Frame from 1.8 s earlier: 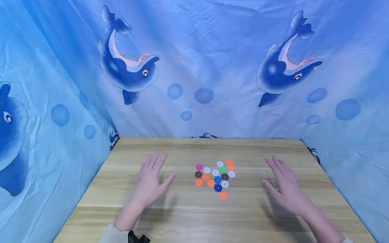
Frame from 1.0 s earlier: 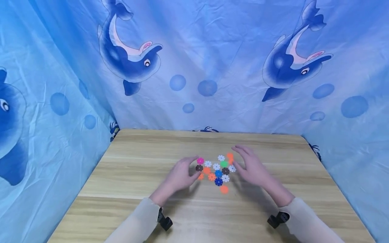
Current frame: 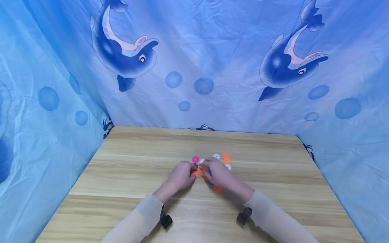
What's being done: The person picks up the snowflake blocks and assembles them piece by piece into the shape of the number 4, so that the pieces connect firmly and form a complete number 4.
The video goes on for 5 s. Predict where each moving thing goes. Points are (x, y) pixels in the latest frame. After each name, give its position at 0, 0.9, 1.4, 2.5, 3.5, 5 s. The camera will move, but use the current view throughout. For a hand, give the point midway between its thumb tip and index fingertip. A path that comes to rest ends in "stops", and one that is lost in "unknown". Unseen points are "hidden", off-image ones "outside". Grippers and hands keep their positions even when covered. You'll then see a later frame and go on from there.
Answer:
orange snowflake block: (194, 173) (191, 165) (196, 153) (202, 156) (201, 150) (199, 153)
orange snowflake block: (202, 169) (208, 169) (214, 153) (209, 159) (209, 151) (207, 155)
left hand: (192, 175) (189, 168) (194, 153) (203, 158) (198, 153) (197, 156)
right hand: (198, 170) (204, 170) (210, 156) (209, 162) (225, 156) (226, 171)

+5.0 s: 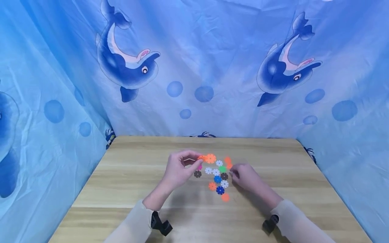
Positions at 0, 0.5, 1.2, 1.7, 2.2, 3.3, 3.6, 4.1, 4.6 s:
white snowflake block: (232, 173) (226, 160) (223, 152) (222, 156) (221, 156) (220, 155) (220, 155) stops
orange snowflake block: (213, 186) (213, 186) (213, 186) (213, 186) (213, 186) (213, 186) (212, 187) (212, 181) (223, 157)
right hand: (229, 176) (224, 160) (221, 153) (220, 156) (219, 157) (205, 187) (205, 191) (207, 181) (221, 158)

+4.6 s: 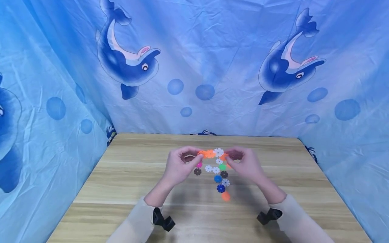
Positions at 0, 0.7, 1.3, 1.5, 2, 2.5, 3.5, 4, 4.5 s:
left hand: (200, 156) (199, 155) (199, 156) (200, 156) (201, 156) (200, 155) (201, 155) (209, 156) (211, 157)
right hand: (221, 158) (229, 154) (226, 157) (227, 158) (227, 158) (225, 158) (226, 160) (225, 157) (223, 157)

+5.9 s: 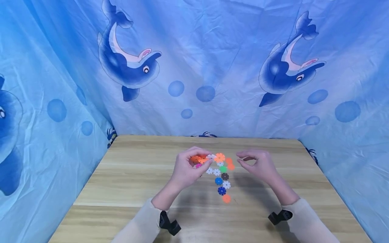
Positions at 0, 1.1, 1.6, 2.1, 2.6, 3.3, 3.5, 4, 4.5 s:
white snowflake block: (227, 185) (227, 185) (225, 183) (226, 185) (228, 184) (234, 181) (235, 177) (234, 168) (234, 160)
right hand: (235, 159) (224, 178) (221, 185) (221, 189) (224, 187) (228, 184) (230, 179) (229, 170) (230, 162)

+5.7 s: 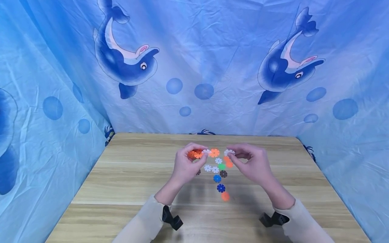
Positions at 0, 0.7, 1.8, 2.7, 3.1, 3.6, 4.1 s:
right hand: (225, 153) (223, 155) (222, 159) (224, 160) (225, 164) (223, 169) (221, 175)

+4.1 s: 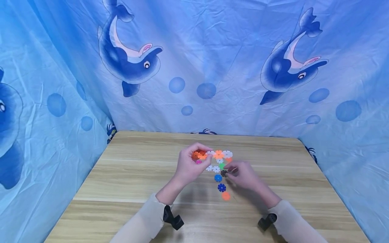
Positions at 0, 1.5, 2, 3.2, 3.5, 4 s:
brown snowflake block: (224, 173) (232, 162) (233, 152) stops
right hand: (223, 174) (229, 164) (233, 152) (229, 153) stops

